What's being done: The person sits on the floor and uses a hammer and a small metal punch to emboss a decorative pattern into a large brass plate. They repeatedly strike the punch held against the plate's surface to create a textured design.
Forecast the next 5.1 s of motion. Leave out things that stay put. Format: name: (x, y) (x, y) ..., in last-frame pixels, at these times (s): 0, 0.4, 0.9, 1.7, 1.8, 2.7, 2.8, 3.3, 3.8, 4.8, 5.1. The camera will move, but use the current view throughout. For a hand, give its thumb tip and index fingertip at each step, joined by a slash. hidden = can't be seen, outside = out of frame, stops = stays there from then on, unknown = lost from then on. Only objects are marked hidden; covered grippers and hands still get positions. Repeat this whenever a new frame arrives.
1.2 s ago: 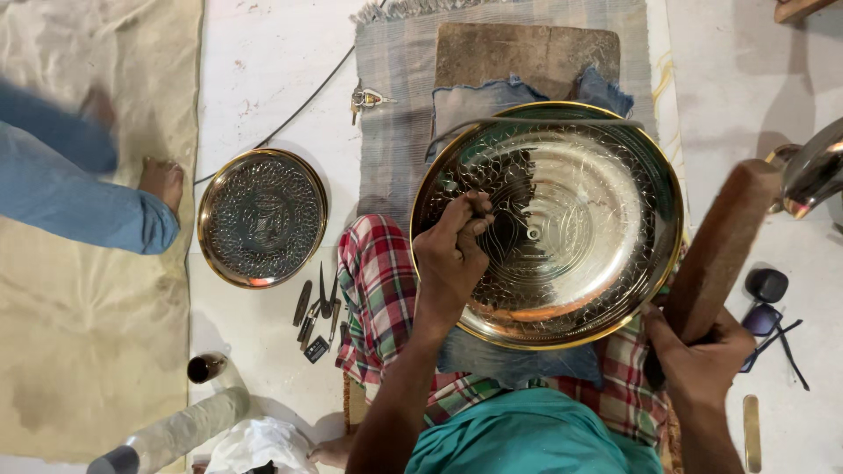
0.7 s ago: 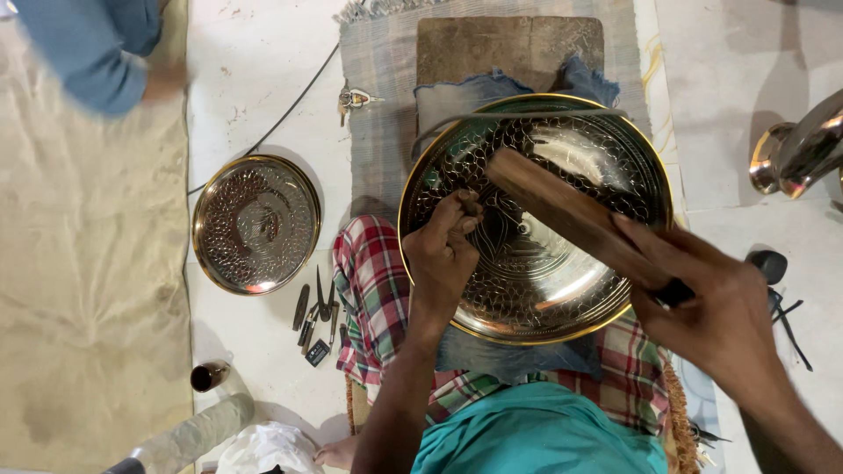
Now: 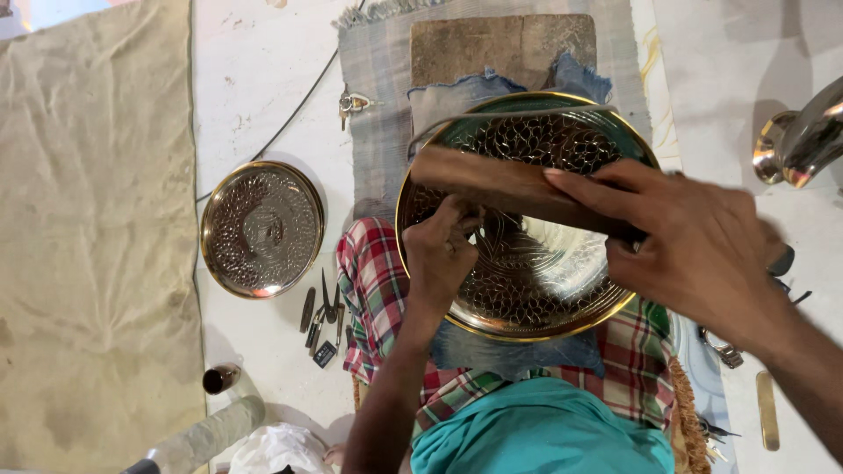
wooden mallet stick: (566, 200) (590, 266) (572, 201) (553, 196) (567, 224) (622, 272) (579, 256) (534, 176) (576, 214) (577, 262) (587, 309)
small metal punch: (472, 217) (495, 219) (475, 222) (489, 218) (488, 224) (504, 224) (494, 221) (472, 231) (469, 235) (485, 234) (513, 245)
left hand: (460, 229)/(471, 198) (470, 222)/(518, 203) (462, 232)/(469, 197) (462, 225)/(491, 203) (468, 221)/(504, 204) (465, 229)/(508, 213) (465, 224)/(500, 212) (452, 236)/(465, 208) (455, 230)/(468, 216) (471, 234)/(507, 218) (480, 235)/(534, 239)
right hand: (628, 244)/(569, 174) (625, 325)/(646, 263) (641, 245)/(586, 175) (607, 268)/(591, 189) (622, 292)/(610, 221) (604, 334)/(636, 282) (606, 317)/(617, 255) (609, 232)/(549, 170) (610, 254)/(541, 190) (634, 324)/(627, 258) (607, 367)/(629, 313)

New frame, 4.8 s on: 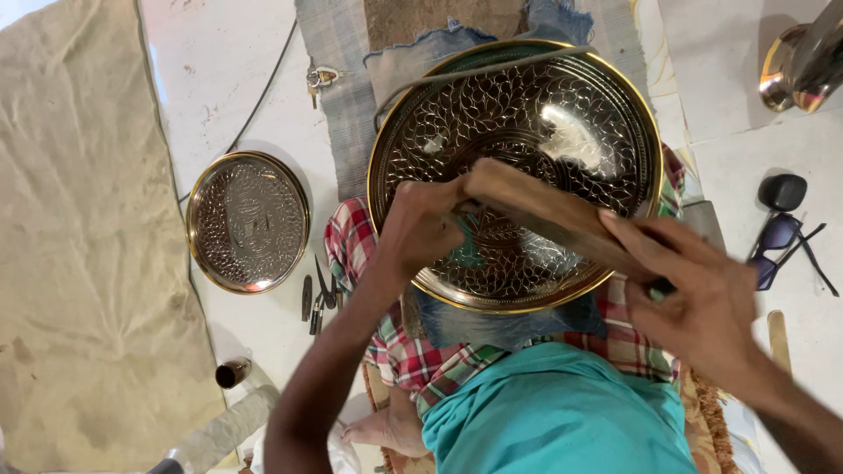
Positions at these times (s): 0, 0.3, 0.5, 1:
wooden mallet stick: (569, 224) (585, 273) (589, 266) (604, 257)
small metal punch: (468, 204) (499, 212) (505, 216) (485, 201)
left hand: (453, 205)/(489, 183) (463, 206)/(520, 204) (462, 213)/(518, 205) (450, 205)/(494, 188)
right hand: (636, 284)/(623, 214) (611, 331)/(630, 273) (596, 333)/(621, 271) (609, 329)/(629, 259)

